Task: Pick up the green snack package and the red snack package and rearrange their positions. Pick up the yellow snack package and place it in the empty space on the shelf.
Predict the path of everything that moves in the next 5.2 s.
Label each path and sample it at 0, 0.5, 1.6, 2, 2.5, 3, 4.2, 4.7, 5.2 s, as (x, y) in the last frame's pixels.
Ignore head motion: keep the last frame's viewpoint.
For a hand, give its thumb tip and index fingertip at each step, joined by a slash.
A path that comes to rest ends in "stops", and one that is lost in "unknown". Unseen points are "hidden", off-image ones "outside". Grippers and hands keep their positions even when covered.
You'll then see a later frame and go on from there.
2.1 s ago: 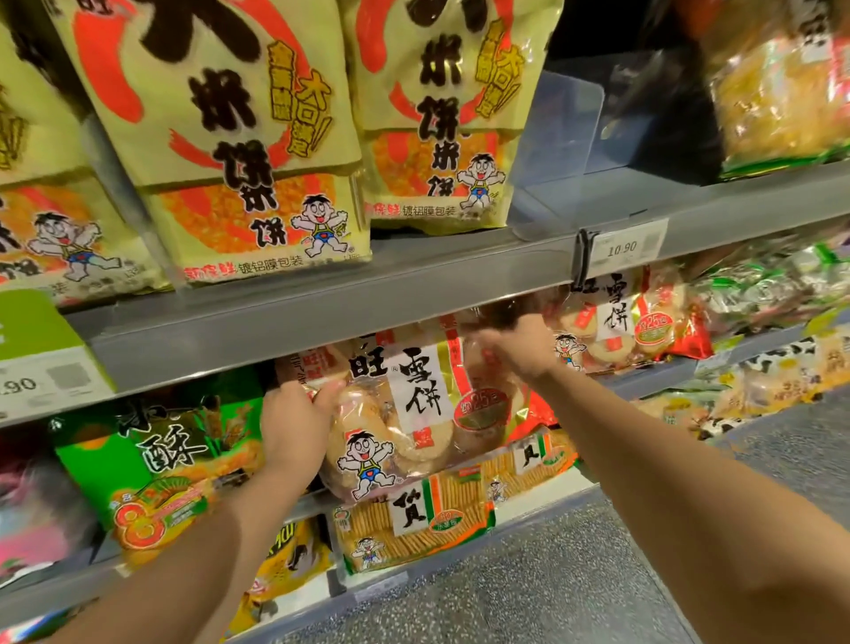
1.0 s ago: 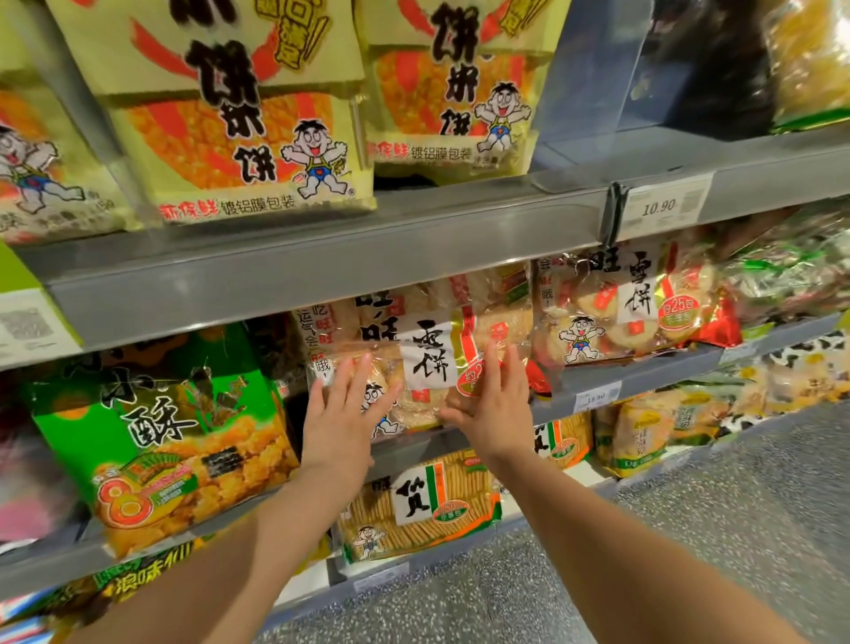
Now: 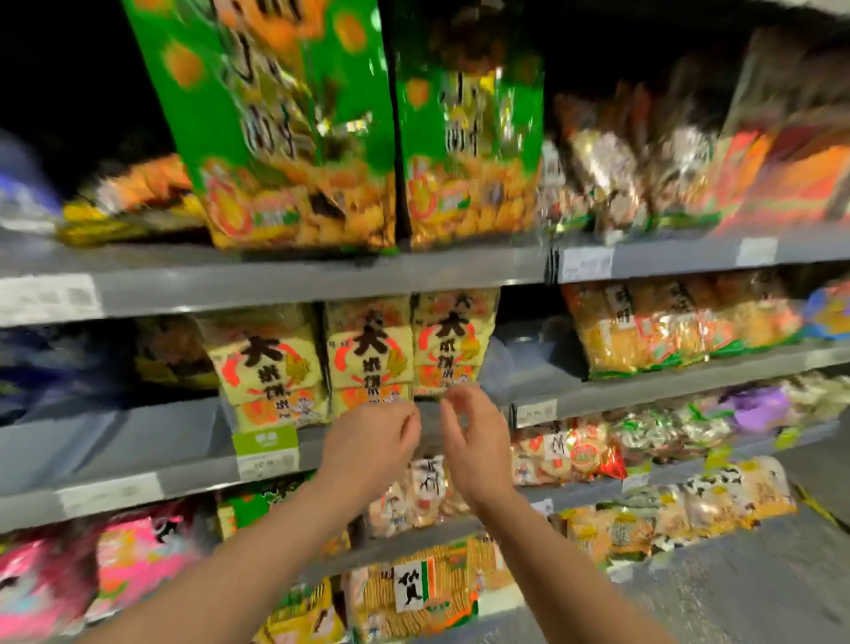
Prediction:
green snack bag: (279, 106) (279, 96) (335, 142) (328, 137) (328, 124) stops
yellow seaweed rice cracker bag: (133, 199) (133, 199) (146, 162) (146, 156) (114, 178) (95, 186) (61, 154) (96, 220) (103, 223)
left hand: (415, 407)/(404, 435) (274, 159)/(271, 198) (213, 250)/(182, 165) (144, 197)/(147, 132) (128, 269)/(170, 188) (130, 266)/(150, 234) (114, 205)/(107, 202) outside (11, 197)/(40, 247)
right hand: (442, 398)/(436, 402) (330, 192)/(354, 169) (321, 113)/(398, 77) (313, 128)/(356, 86) (271, 143)/(297, 94) (244, 132)/(307, 77) (243, 137)/(303, 77) (240, 139)/(302, 80) (241, 139)/(296, 76)

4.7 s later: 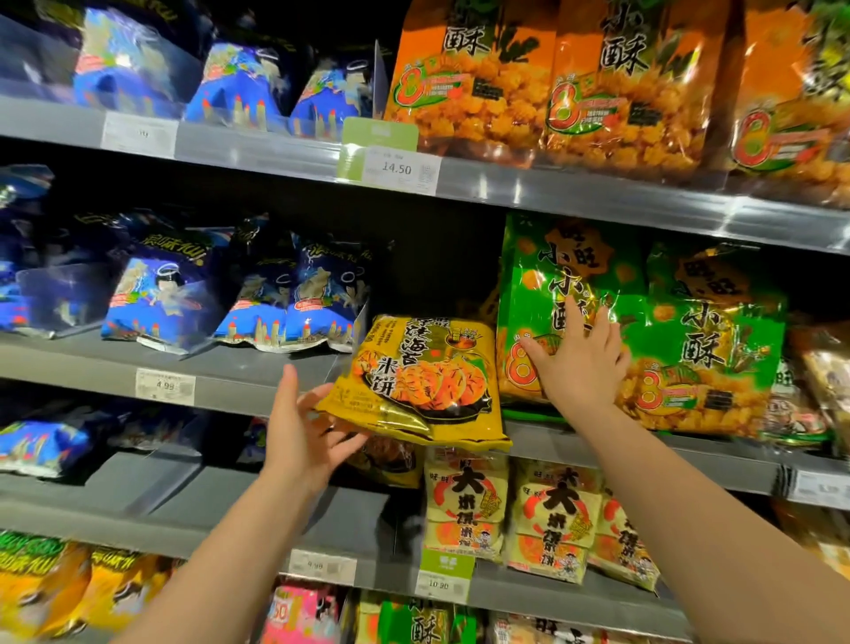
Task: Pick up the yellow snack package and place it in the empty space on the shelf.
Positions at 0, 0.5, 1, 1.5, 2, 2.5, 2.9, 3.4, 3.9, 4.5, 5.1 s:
green snack bag: (571, 316) (569, 317) (577, 316) (587, 323) (586, 325) (561, 323) (539, 315) (523, 323) (525, 325) (538, 323) (536, 329)
yellow seaweed rice cracker bag: (425, 378) (429, 382) (419, 414) (393, 454) (318, 548) (320, 595) (352, 506) (367, 487) (368, 488) (363, 475) (367, 468)
left hand: (303, 364)/(340, 388) (399, 366)/(378, 383) (383, 404)/(374, 389) (346, 451)/(328, 391) (253, 583)/(240, 521) (266, 634)/(248, 577) (306, 528)/(297, 483) (325, 489)/(307, 451) (364, 522)/(366, 483) (349, 517)/(383, 471) (386, 525)/(381, 482)
right hand: (524, 333)/(575, 296) (524, 333)/(572, 294) (509, 366)/(547, 314) (517, 386)/(558, 330) (502, 401)/(538, 348) (505, 388)/(543, 338) (500, 378)/(538, 332) (497, 380)/(537, 331) (498, 387)/(536, 335) (505, 384)/(542, 337) (504, 384)/(541, 335)

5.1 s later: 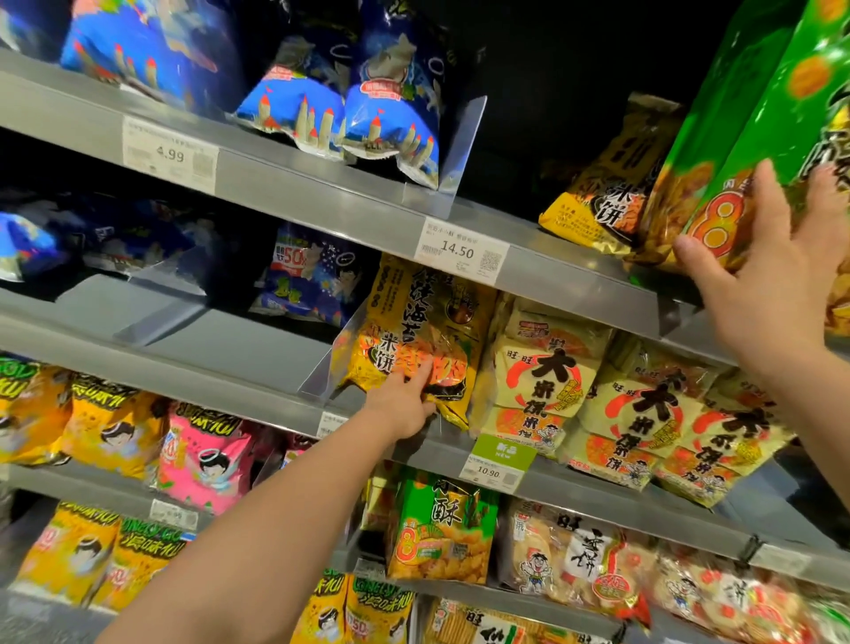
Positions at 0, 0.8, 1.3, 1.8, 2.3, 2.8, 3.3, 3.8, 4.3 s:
green snack bag: (764, 153) (754, 180) (720, 217) (721, 235) (708, 223) (672, 225) (673, 215) (679, 203) (679, 203)
yellow seaweed rice cracker bag: (414, 339) (435, 356) (435, 356) (435, 356) (435, 356) (435, 356) (435, 356) (435, 356) hidden
yellow seaweed rice cracker bag: (611, 183) (611, 183) (616, 189) (603, 195) (598, 161) (597, 102) (586, 82) (558, 114) (431, 338)
left hand: (434, 402)/(429, 356) (557, 253)/(533, 274) (624, 208)/(605, 140) (620, 235)/(560, 164) (615, 198)/(560, 114) (589, 166)/(556, 20) (580, 166)/(519, 16) (562, 211)/(472, 46) (372, 437)/(332, 329)
right hand: (683, 233)/(778, 159) (722, 176)/(843, 108) (711, 175)/outside (728, 198)/outside (733, 194)/outside (687, 211)/(745, 136) (629, 247)/(696, 184) (671, 202)/(685, 178) (462, 408)/(522, 352)

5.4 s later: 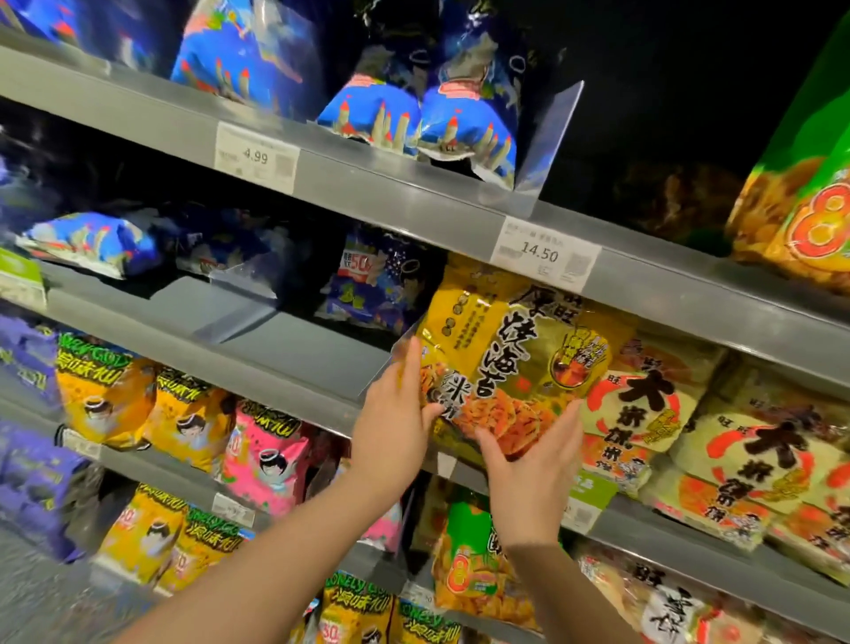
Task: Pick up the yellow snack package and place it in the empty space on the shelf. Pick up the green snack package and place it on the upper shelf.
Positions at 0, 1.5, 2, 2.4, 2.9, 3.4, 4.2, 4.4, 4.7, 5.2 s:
green snack bag: (475, 560) (475, 560) (475, 560) (475, 560) (512, 554) (515, 554) outside (286, 627) (224, 357) outside
yellow seaweed rice cracker bag: (511, 365) (485, 338) (490, 341) (490, 360) stops
left hand: (443, 401)/(408, 331) (454, 406)/(469, 344) (464, 407)/(467, 347) (469, 483)/(460, 439) (481, 574)/(446, 513) (504, 578)/(462, 512) outside outside (179, 513)/outside unknown
right hand: (478, 423)/(577, 393) (474, 417)/(497, 371) (479, 408)/(503, 367) (499, 498)/(505, 464) (504, 574)/(552, 551) (506, 575)/(570, 567) outside/(469, 630) outside/(406, 589) (234, 545)/(398, 358) outside

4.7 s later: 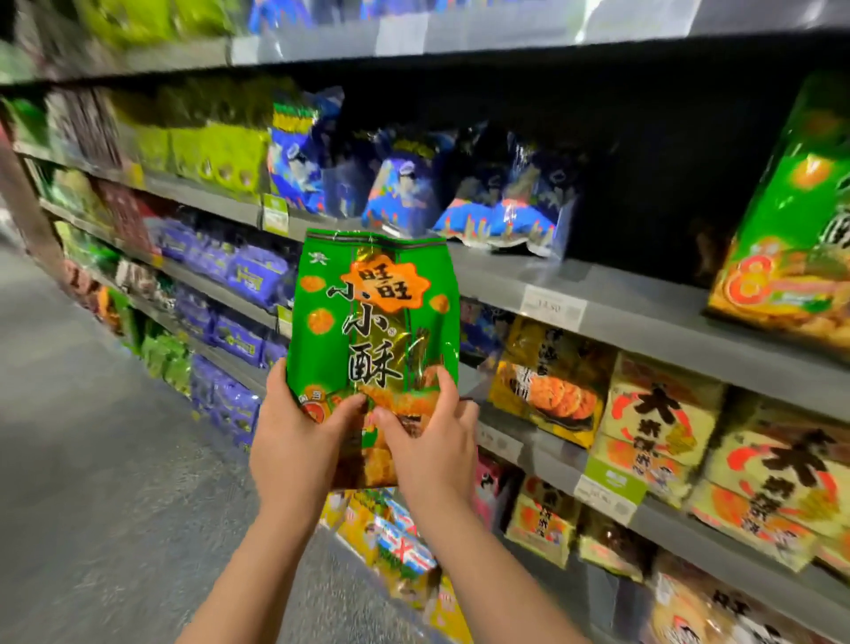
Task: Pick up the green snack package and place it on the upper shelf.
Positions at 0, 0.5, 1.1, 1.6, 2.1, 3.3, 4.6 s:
green snack bag: (375, 356) (517, 133) (680, 137) (650, 193) (646, 212) (625, 225) (625, 225)
green snack bag: (790, 219) (790, 219) (790, 219) (790, 219) (790, 219) outside outside
left hand: (361, 395)/(300, 358) (495, 182)/(413, 125) (636, 218)/(583, 168) (636, 217)/(611, 132) (684, 164)/(667, 112) (766, 249)/(728, 211) (552, 429)/(555, 460)
right hand: (374, 407)/(435, 360) (514, 197)/(606, 144) (663, 233)/(777, 170) (692, 248)/(734, 213) (736, 109)/(769, 58) outside (685, 459)/(658, 468)

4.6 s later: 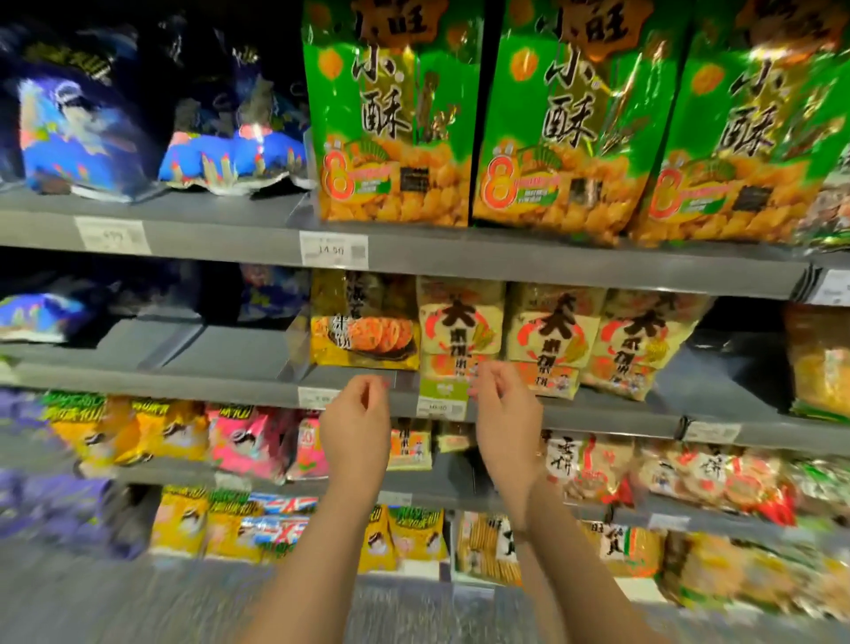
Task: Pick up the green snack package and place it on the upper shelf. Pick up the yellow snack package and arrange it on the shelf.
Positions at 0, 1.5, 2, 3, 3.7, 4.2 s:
pale yellow rice cracker pack: (409, 445) (405, 428) (409, 434) (326, 539) (336, 483) (452, 429)
pale yellow rice cracker pack: (454, 438) (453, 410) (452, 429) (389, 513) (436, 451) (612, 413)
left hand: (370, 381)/(382, 409) (403, 431)/(372, 423) (401, 425)/(387, 424) (315, 538)/(298, 549) (327, 489)/(279, 484) (446, 439)/(406, 417)
right hand: (485, 363)/(468, 378) (456, 427)/(471, 434) (446, 420)/(456, 423) (390, 517)/(379, 521) (430, 467)/(456, 439) (586, 434)/(630, 423)

